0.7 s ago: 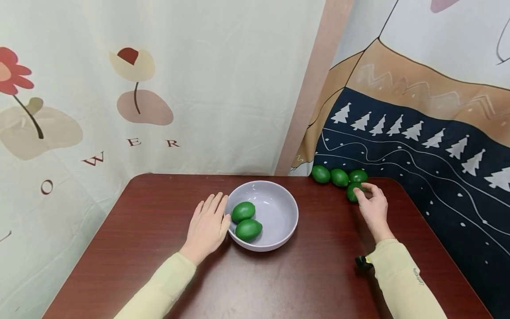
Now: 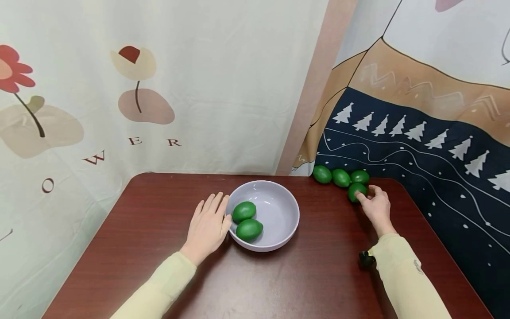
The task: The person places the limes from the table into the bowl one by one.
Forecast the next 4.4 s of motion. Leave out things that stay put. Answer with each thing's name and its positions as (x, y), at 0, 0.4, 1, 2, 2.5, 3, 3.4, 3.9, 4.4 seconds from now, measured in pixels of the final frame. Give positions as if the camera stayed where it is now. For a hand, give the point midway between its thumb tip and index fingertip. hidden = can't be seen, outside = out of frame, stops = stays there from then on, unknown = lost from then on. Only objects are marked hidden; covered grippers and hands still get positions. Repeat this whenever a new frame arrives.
green lime: (358, 192) (357, 192) (358, 192) (356, 193) (352, 191) (345, 188) (342, 187) (339, 187) (335, 187)
right hand: (358, 190) (355, 191) (355, 190) (352, 190) (349, 189) (342, 185) (339, 184) (336, 184) (331, 185)

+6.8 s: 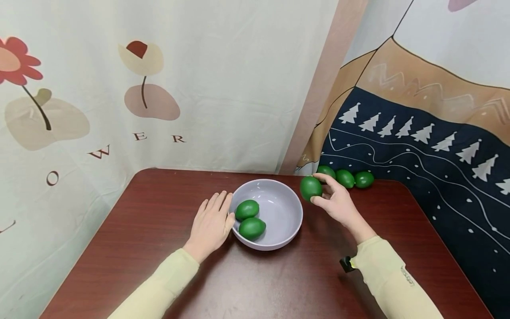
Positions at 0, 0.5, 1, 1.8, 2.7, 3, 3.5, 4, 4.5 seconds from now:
green lime: (312, 189) (304, 189) (296, 189) (286, 192) (275, 193) (273, 193) (269, 196) (266, 197) (264, 197)
right hand: (306, 187) (298, 187) (290, 188) (279, 189) (267, 190) (264, 190) (260, 193) (257, 195) (254, 194)

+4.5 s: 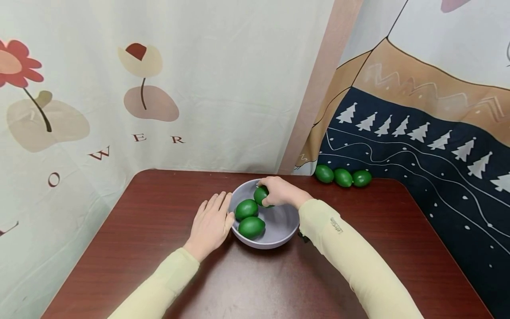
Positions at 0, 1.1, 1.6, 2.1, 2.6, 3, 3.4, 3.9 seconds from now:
right hand: (253, 193) (253, 201) (255, 201) (257, 197) (260, 194) (262, 193) (269, 190) (278, 186)

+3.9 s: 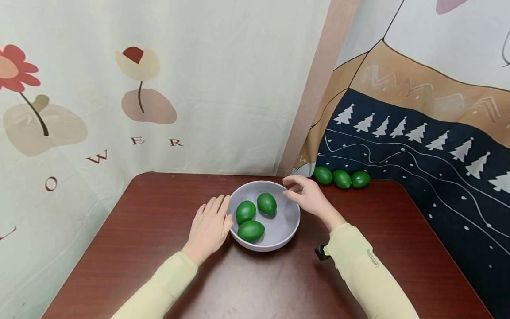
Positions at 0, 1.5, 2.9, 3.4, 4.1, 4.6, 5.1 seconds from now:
right hand: (277, 188) (314, 181) (321, 177) (322, 176) (319, 173) (315, 173) (314, 175)

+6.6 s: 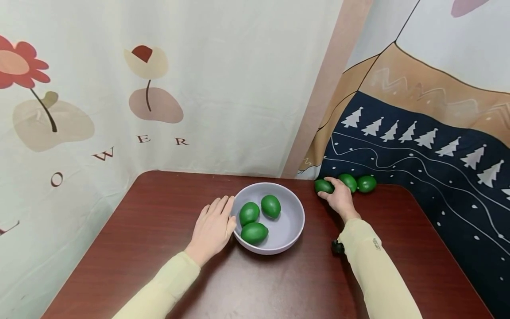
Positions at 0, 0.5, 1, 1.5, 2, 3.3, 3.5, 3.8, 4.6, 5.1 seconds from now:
green lime: (324, 187) (323, 191) (324, 195) (324, 198) (323, 197) (324, 195) (325, 195) (325, 195) (317, 195) (310, 197)
right hand: (316, 186) (315, 190) (315, 194) (314, 196) (316, 195) (317, 192) (317, 192) (317, 192) (308, 193) (301, 195)

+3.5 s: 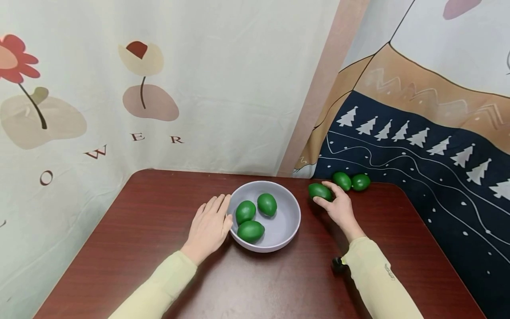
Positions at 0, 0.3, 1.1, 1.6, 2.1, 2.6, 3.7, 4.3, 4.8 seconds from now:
green lime: (320, 193) (320, 193) (312, 193) (306, 195) (301, 196) (295, 198) (281, 207) (274, 213) (272, 216)
right hand: (313, 190) (312, 190) (304, 191) (298, 193) (293, 195) (287, 197) (272, 207) (265, 213) (262, 217)

